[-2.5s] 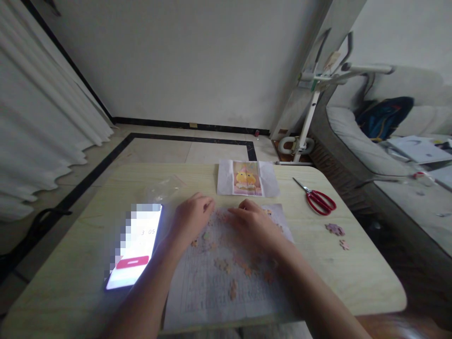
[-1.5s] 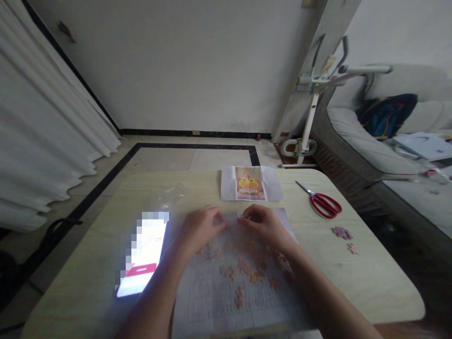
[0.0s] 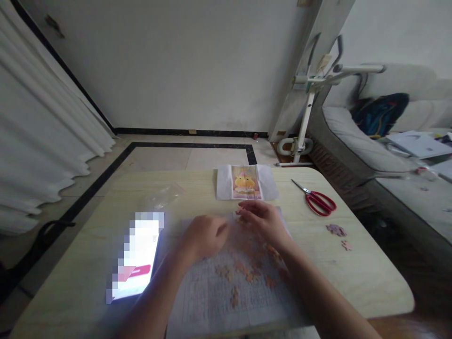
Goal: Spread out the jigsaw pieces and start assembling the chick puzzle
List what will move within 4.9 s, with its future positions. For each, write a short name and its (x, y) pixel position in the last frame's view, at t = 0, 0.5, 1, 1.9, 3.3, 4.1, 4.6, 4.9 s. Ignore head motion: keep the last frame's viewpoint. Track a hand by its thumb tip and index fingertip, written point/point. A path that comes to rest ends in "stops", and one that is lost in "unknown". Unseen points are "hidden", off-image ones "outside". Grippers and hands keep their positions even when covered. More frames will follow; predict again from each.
small pink jigsaw piece: hidden (230, 214) (227, 209) (217, 203) (224, 210) (230, 213) stops
left hand: (227, 227)/(223, 238) (229, 216)/(230, 203) (226, 207)/(227, 212) (216, 200)/(218, 207) (224, 205)/(223, 208) (229, 207)/(230, 210) stops
right hand: (239, 210)/(238, 207) (239, 209)/(240, 208) (238, 216)/(237, 204) (231, 223)/(227, 226) (237, 210)/(236, 210) stops

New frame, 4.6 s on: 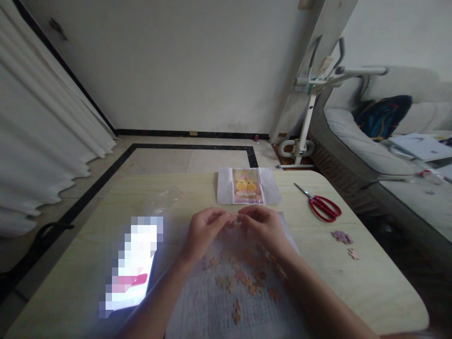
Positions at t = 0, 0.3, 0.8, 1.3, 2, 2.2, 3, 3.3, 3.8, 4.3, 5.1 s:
small pink jigsaw piece: (232, 219) (233, 217) (232, 217) (225, 209) (234, 219) (236, 216) (228, 216) (230, 218) (232, 218) stops
left hand: (231, 214)/(232, 216) (232, 216)/(233, 215) (232, 215)/(233, 214) (224, 209)/(222, 209) (235, 217)/(238, 216) (234, 215)/(236, 217) (227, 211)/(227, 208) (229, 214)/(230, 214) (231, 216)/(234, 214) (236, 218)/(238, 211) (230, 214)/(230, 203)
right hand: (239, 215)/(239, 218) (238, 217)/(236, 219) (241, 214)/(239, 216) (239, 216)/(236, 215) (240, 215)/(233, 213) (240, 217)/(233, 212) (235, 225)/(229, 225) (236, 221)/(234, 221) (237, 220)/(237, 222) (238, 218)/(238, 221) (240, 222)/(237, 222)

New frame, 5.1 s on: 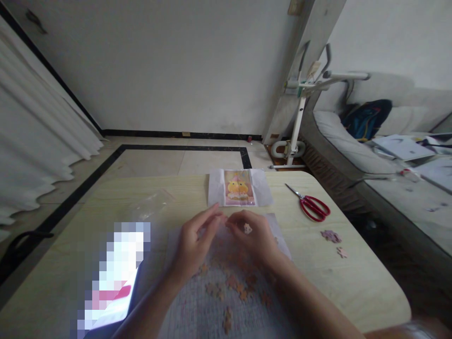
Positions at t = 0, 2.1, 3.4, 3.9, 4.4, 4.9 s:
left hand: (219, 218)/(221, 206) (214, 267)/(220, 253) (224, 226)/(227, 212) unknown

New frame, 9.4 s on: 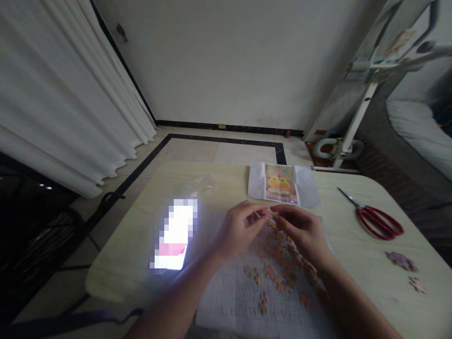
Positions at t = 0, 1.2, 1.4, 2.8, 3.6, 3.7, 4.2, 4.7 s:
small pink jigsaw piece: (268, 213) (268, 213) (267, 210) (252, 197) (245, 195) (247, 195) (237, 187) (232, 185)
left hand: (268, 217)/(271, 209) (269, 216)/(269, 207) (267, 214)/(267, 206) (252, 202)/(253, 196) (245, 198)/(246, 192) (245, 198)/(247, 193) (234, 192)/(239, 185) (230, 190)/(235, 183)
right hand: (274, 217)/(272, 212) (275, 217)/(275, 213) (274, 216)/(274, 214) (301, 223)/(294, 214) (317, 271)/(308, 267) (316, 268)/(308, 266) (257, 229)/(251, 225) (259, 227)/(256, 229)

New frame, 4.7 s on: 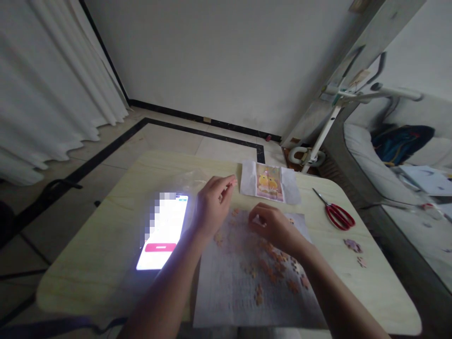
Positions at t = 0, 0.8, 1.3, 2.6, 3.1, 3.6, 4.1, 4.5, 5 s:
small pink jigsaw piece: (234, 181) (244, 190) (243, 191) (246, 189) (246, 191) (248, 193) (248, 193) (250, 194) (253, 195)
left hand: (232, 186)/(237, 179) (242, 193)/(245, 188) (240, 193)/(244, 188) (245, 193)/(247, 189) (246, 194)/(248, 190) (247, 197)/(250, 192) (247, 197)/(250, 192) (250, 198)/(251, 193) (252, 200)/(253, 194)
right hand: (253, 222)/(250, 224) (282, 225)/(275, 224) (267, 240)/(259, 240) (275, 247)/(278, 253) (289, 245)/(286, 246) (293, 266)/(283, 261) (305, 271)/(294, 264) (315, 283)/(307, 276) (312, 277)/(305, 279)

